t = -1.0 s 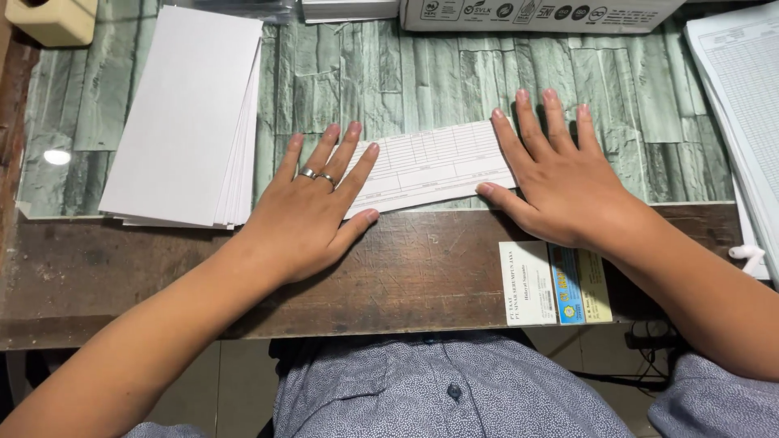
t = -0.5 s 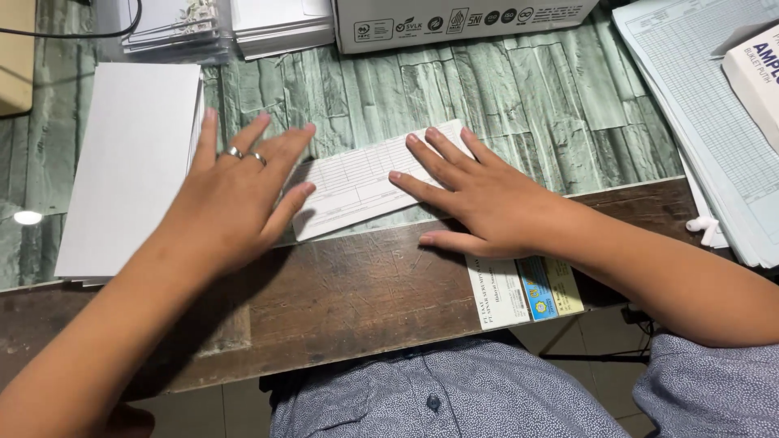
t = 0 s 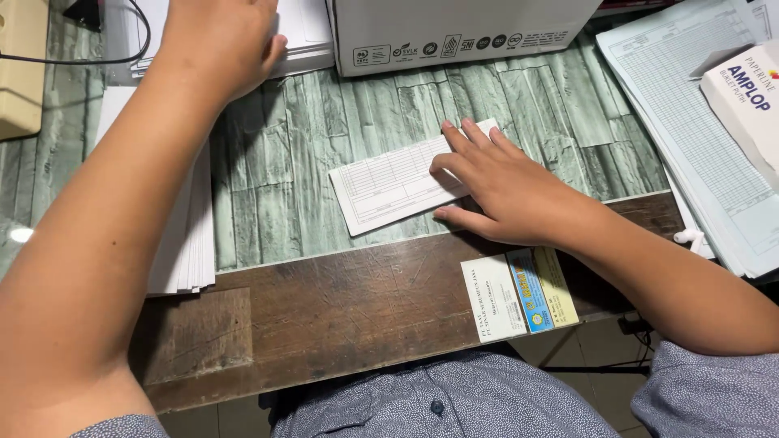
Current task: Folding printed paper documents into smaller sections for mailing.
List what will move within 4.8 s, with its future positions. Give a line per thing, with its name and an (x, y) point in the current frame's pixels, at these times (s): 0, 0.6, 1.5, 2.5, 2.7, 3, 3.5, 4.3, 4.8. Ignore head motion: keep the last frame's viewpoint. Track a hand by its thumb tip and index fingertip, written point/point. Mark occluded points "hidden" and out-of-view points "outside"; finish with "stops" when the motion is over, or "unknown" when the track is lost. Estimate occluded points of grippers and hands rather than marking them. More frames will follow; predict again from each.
folded printed paper form: (420, 176) (419, 177) (421, 176) (463, 153) (465, 130) (464, 128) (465, 159) (444, 197) (426, 184)
white envelope with patterned flap strip: (299, 22) (291, 18) (287, 43) (351, 232) (353, 235) (352, 239) (363, 244) (370, 263) (360, 258)
left hand: (274, 35)/(254, 21) (251, 43)/(265, 43) (278, 14)/(283, 24) (387, 248)/(386, 217) (389, 253)/(384, 216) (391, 253)/(383, 192) (381, 277)/(403, 217) (399, 249)/(402, 238) (395, 231)/(403, 225)
right hand: (436, 216)/(438, 178) (436, 217)/(438, 178) (438, 216)/(440, 178) (476, 195)/(487, 122) (474, 173)/(489, 94) (473, 172)/(491, 87) (473, 145)/(457, 99) (452, 184)/(423, 155) (451, 200)/(427, 125)

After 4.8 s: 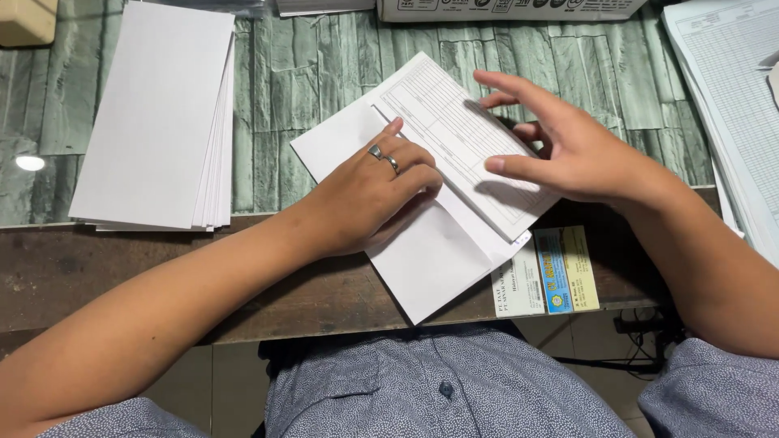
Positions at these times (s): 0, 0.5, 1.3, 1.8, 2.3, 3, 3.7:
folded printed paper form: (466, 146) (445, 139) (436, 154) hidden hidden hidden hidden
white envelope with patterned flap strip: (402, 207) (400, 195) (399, 185) (400, 187) (381, 157) (387, 159) (435, 144)
left hand: (428, 192)/(437, 186) (429, 185)/(427, 173) (426, 184)/(430, 172) (416, 179)/(433, 168) (410, 154)/(411, 145) (405, 146)/(406, 119) (401, 143)/(401, 101)
right hand: (492, 166)/(476, 81) (480, 204)/(456, 164) (479, 208)/(440, 141) (461, 224)/(429, 137) (487, 181)/(448, 133) (470, 172)/(456, 132) (512, 149)/(522, 85)

